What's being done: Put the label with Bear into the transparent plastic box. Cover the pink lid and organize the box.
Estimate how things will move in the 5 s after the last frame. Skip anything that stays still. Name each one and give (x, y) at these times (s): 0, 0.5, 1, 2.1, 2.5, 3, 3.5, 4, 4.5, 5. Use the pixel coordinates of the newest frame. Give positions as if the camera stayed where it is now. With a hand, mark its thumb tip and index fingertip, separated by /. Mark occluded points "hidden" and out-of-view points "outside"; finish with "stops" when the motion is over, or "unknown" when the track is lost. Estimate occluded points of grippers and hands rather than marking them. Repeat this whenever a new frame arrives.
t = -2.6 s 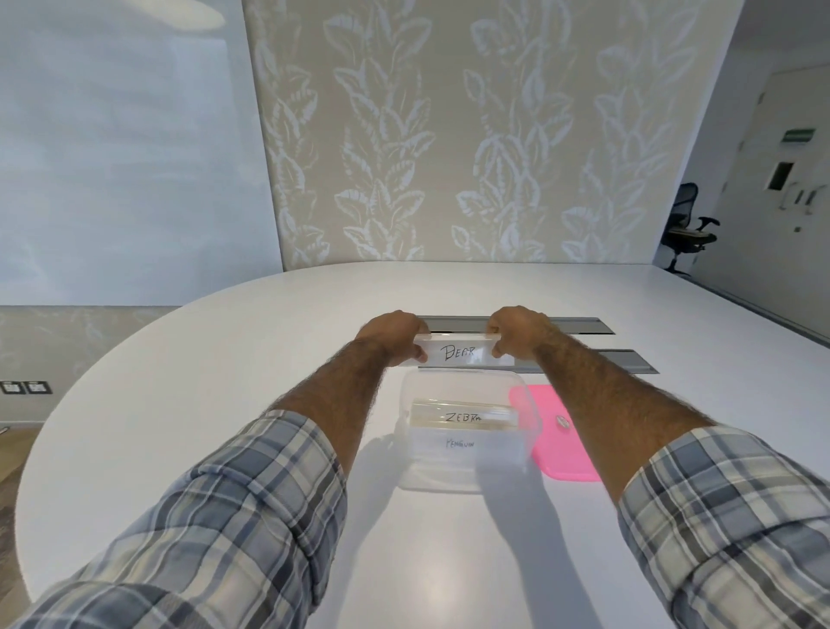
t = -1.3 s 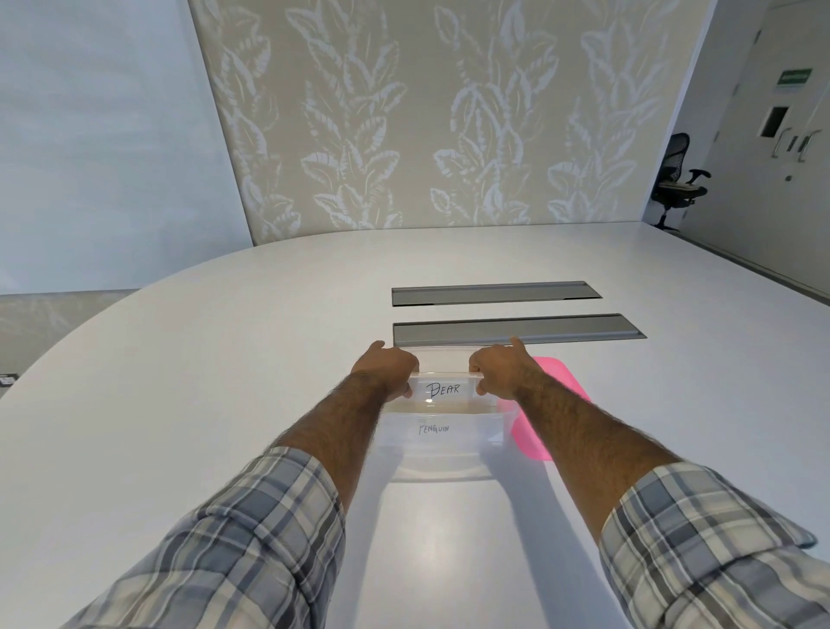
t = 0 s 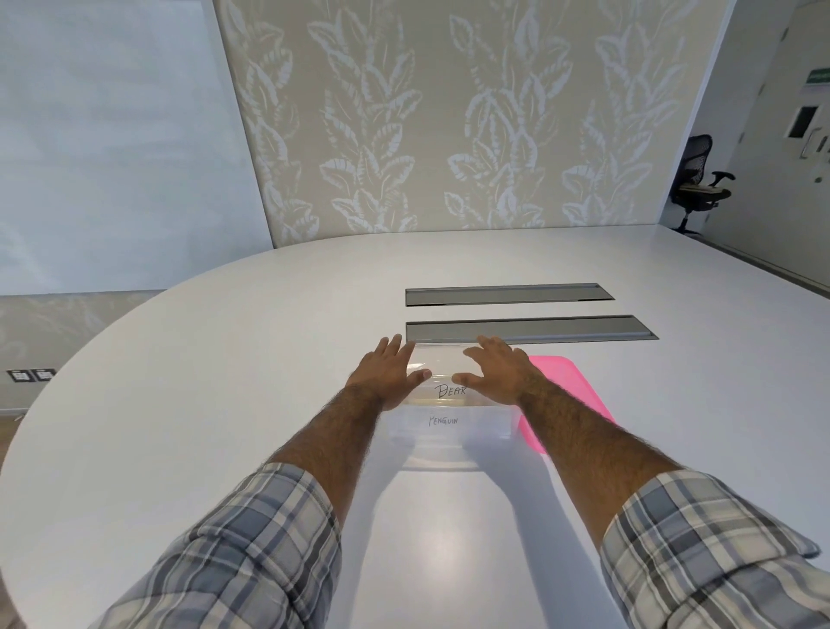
pink plastic lid: (564, 393) (564, 393) (564, 393) (576, 402) (581, 399) (602, 402) (619, 363) (514, 323) (443, 306) (436, 325)
left hand: (426, 370)/(409, 340) (452, 359)/(436, 330) (526, 390)/(512, 354) (561, 432)/(549, 415) (574, 429)/(548, 407) (564, 417)/(548, 392) (569, 381)/(559, 357) (469, 334)/(450, 327) (394, 334)/(382, 321) (371, 322)/(375, 307)
right hand: (456, 377)/(468, 352) (506, 366)/(516, 352) (559, 398)/(559, 383) (606, 407)/(602, 405) (609, 405)/(610, 403) (626, 414)/(631, 411) (635, 377)/(644, 376) (542, 338)/(546, 332) (481, 319)/(484, 311) (509, 312)/(510, 311)

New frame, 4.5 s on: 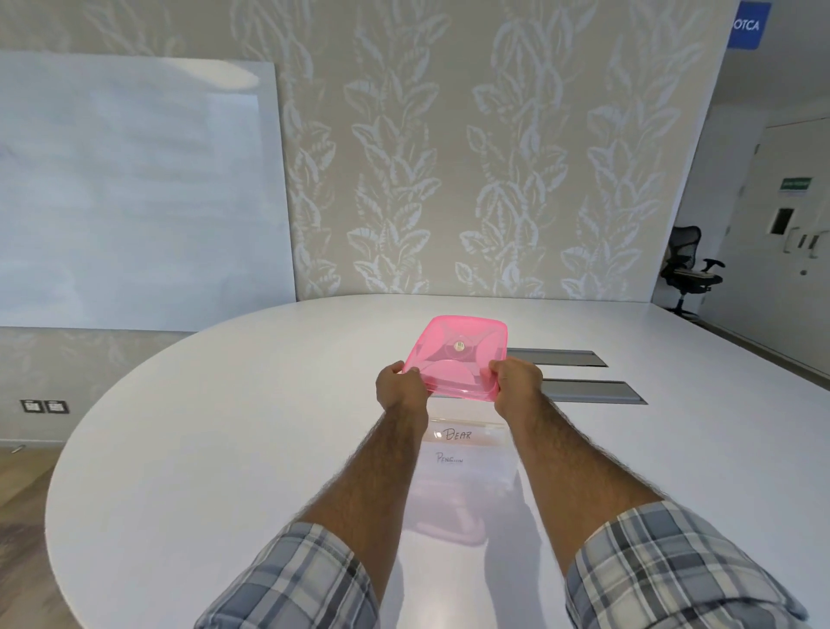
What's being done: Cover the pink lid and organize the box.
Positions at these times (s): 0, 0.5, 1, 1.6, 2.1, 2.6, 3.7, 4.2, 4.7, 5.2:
pink plastic lid: (458, 354) (450, 368) (458, 376) (461, 406) (458, 410) (458, 412) stops
left hand: (414, 377)/(404, 366) (395, 365)/(400, 353) (401, 357)/(395, 361) (403, 396)/(407, 397) (401, 395)/(399, 389) (403, 398)/(398, 403) (400, 404)/(393, 416) (397, 408)/(394, 422) (399, 397)/(392, 405) (403, 389)/(401, 397)
right hand: (487, 369)/(491, 362) (511, 364)/(512, 363) (518, 388)/(516, 380) (516, 406)/(524, 410) (512, 411)/(520, 415) (499, 399)/(519, 412) (511, 403)/(520, 418) (511, 406)/(520, 421) (514, 403)/(517, 407) (508, 401)/(510, 405)

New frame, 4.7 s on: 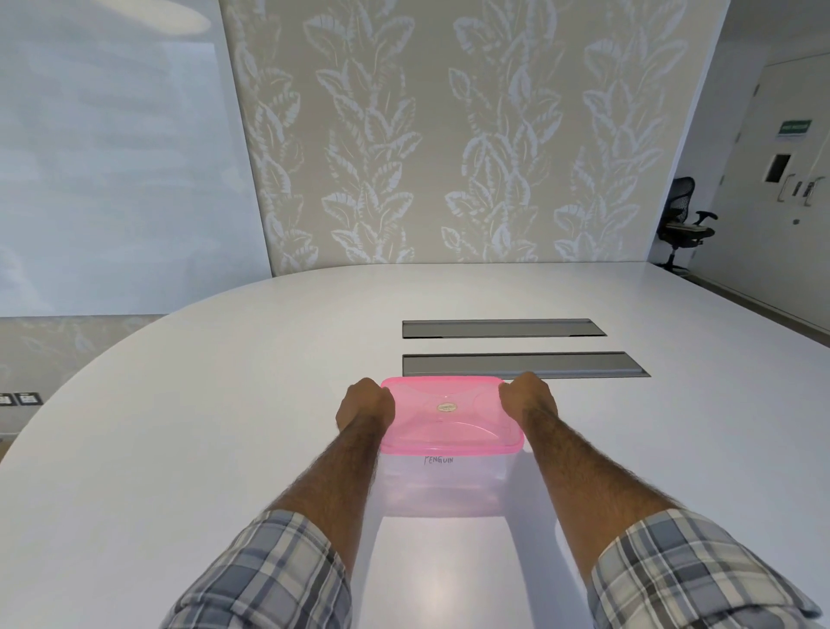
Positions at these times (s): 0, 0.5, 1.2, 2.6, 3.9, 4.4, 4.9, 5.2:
left hand: (379, 390)/(373, 398) (384, 380)/(382, 388) (382, 377)/(381, 387) (387, 370)/(381, 386) (390, 375)/(382, 391) (404, 379)/(392, 385) (428, 393)/(397, 373) (430, 394)/(392, 374)
right hand: (509, 390)/(512, 394) (502, 387)/(505, 392) (492, 372)/(503, 383) (487, 363)/(493, 374) (498, 372)/(508, 390) (498, 379)/(508, 400) (500, 387)/(510, 416) (504, 396)/(512, 434)

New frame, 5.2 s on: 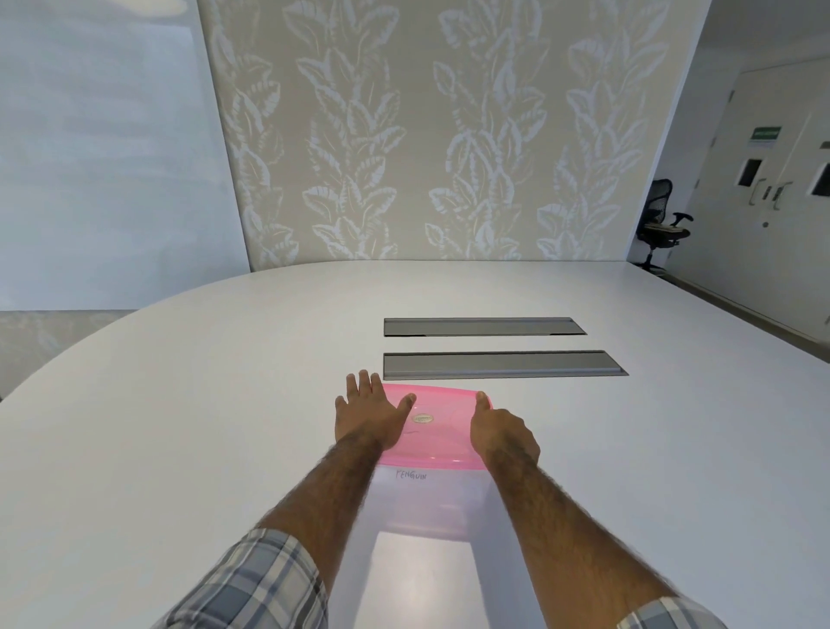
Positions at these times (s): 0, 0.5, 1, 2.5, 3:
right hand: (484, 395)/(493, 434) (472, 381)/(484, 416) (491, 393)/(492, 414) (437, 389)/(456, 375) (420, 399)/(438, 372)

